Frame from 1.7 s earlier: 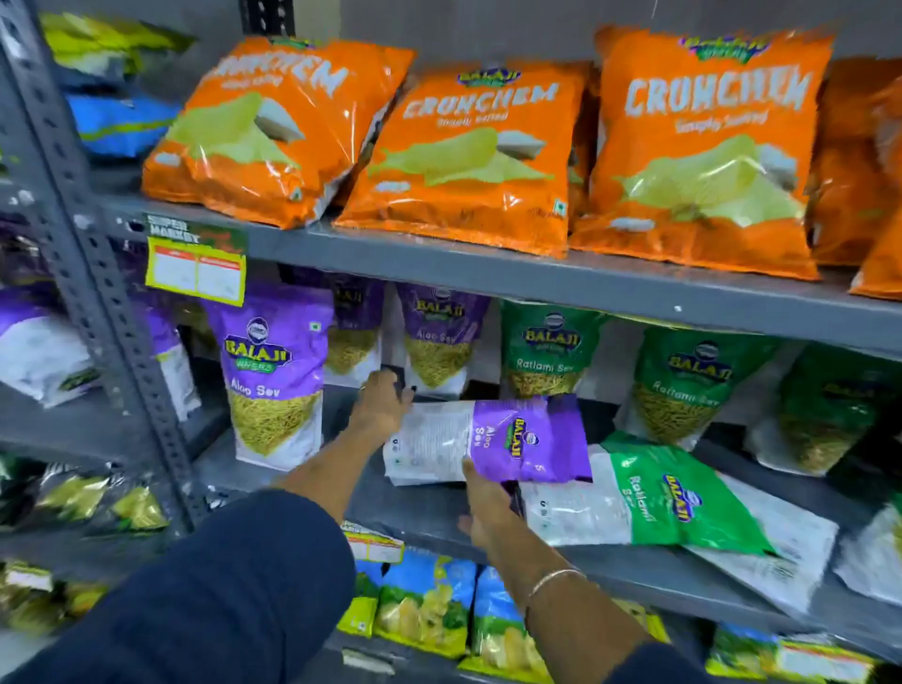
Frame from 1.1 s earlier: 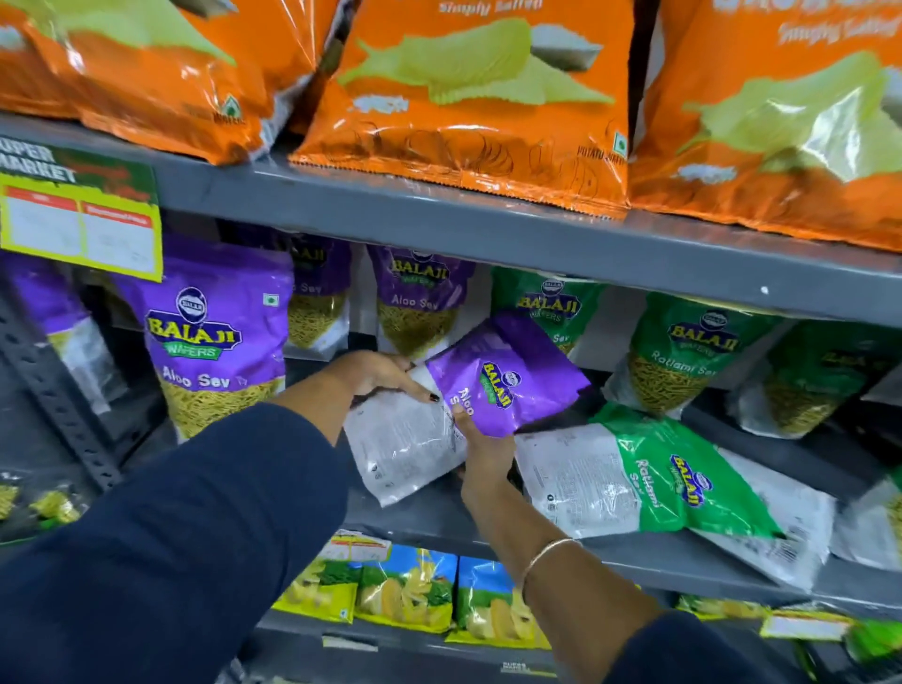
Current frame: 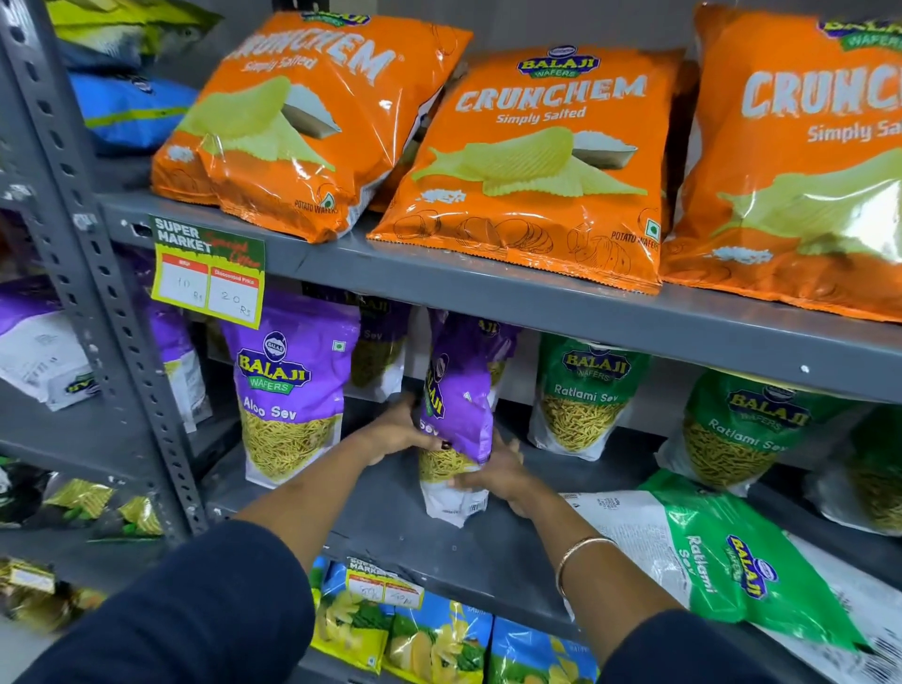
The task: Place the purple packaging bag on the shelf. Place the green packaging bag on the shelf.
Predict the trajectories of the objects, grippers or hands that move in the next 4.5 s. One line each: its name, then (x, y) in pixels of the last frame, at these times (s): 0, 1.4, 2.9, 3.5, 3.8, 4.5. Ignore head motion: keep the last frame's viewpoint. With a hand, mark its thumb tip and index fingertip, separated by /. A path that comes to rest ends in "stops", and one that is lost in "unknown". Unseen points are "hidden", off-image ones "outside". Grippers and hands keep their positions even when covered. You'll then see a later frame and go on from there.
green Ratlami Sev bag: (698, 561) (666, 556) (606, 499) (602, 487) (612, 487) (617, 480)
left hand: (444, 452)/(439, 410) (629, 502)/(581, 498) (585, 535)/(560, 467) (550, 520)/(552, 473) (575, 532)/(556, 477) (535, 547)/(518, 549)
right hand: (448, 484)/(482, 428) (679, 578)/(708, 641) (618, 579)/(624, 498) (640, 556)/(635, 503) (621, 556)/(629, 499) (676, 552)/(670, 514)

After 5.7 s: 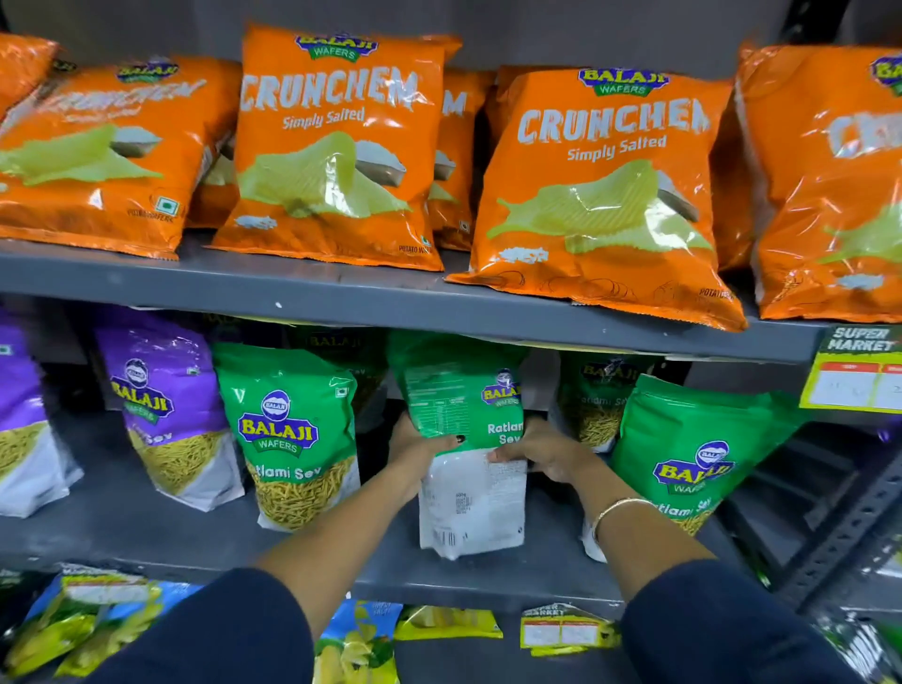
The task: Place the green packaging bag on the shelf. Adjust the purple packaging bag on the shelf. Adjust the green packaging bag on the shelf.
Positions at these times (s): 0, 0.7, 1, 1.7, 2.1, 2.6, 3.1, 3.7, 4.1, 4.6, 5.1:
purple Aloo Sev bag: (166, 409) (166, 409) (166, 409) (166, 409) (166, 409) (166, 409) (140, 411) (139, 412) (142, 416) (122, 422) (122, 422)
green Ratlami Sev bag: (468, 444) (462, 437) (474, 432) (498, 430) (512, 431) stops
left hand: (460, 447)/(443, 419) (435, 465)/(425, 431) (462, 481)/(461, 437) (478, 471)/(458, 422) (391, 536)/(389, 540) (146, 466)/(116, 448) (107, 483)/(136, 430) (118, 483)/(128, 434) (114, 508)/(95, 463) (272, 511)/(283, 453) (313, 508)/(299, 454)
right hand: (492, 466)/(485, 441) (484, 498)/(496, 467) (465, 498)/(498, 456) (510, 499)/(516, 469) unknown

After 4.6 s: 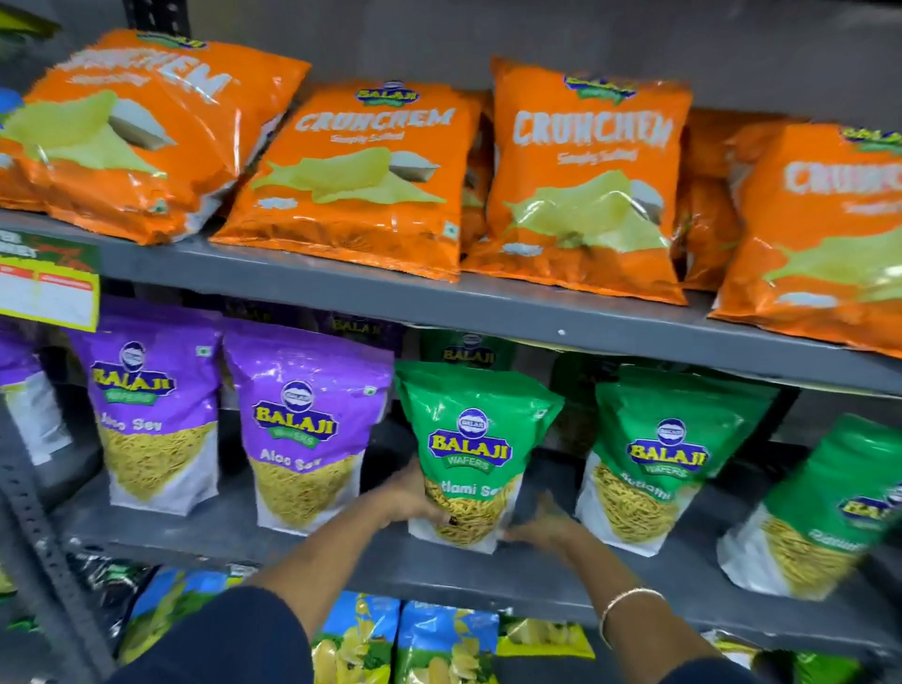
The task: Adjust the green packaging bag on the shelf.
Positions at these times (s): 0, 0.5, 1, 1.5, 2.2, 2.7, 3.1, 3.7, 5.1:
green Ratlami Sev bag: (469, 454) (513, 461) (483, 458) (472, 460) stops
green Ratlami Sev bag: (660, 458) (660, 458) (660, 458) (660, 458) (660, 458) (633, 483) (651, 486) (654, 480) (661, 482)
left hand: (446, 524)/(437, 466) (501, 524)/(452, 467) (454, 519)/(437, 463) (445, 530)/(417, 470) (625, 509)/(572, 455) (641, 553)/(564, 476) (634, 551)/(574, 480) (632, 545)/(589, 486) (618, 541)/(586, 484)
right hand: (502, 535)/(525, 508) (504, 387)/(517, 376) (600, 383)/(575, 384) (476, 535)/(492, 482) (672, 522)/(692, 493) (668, 524)/(670, 473) (668, 411)/(662, 384) (667, 546)/(680, 508) (678, 535)/(687, 503)

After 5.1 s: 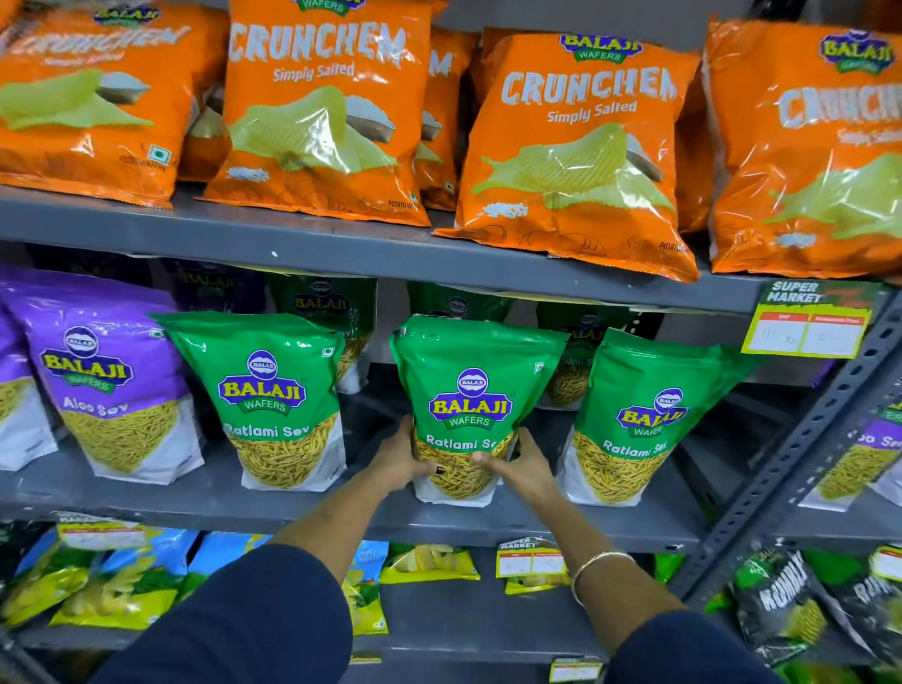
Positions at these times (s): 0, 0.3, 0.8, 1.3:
left hand: (434, 466)/(418, 418) (435, 472)/(416, 419) (260, 479)/(239, 471) (284, 462)/(265, 414)
right hand: (475, 455)/(503, 429) (465, 472)/(504, 448) (318, 464)/(355, 434) (294, 420)/(329, 391)

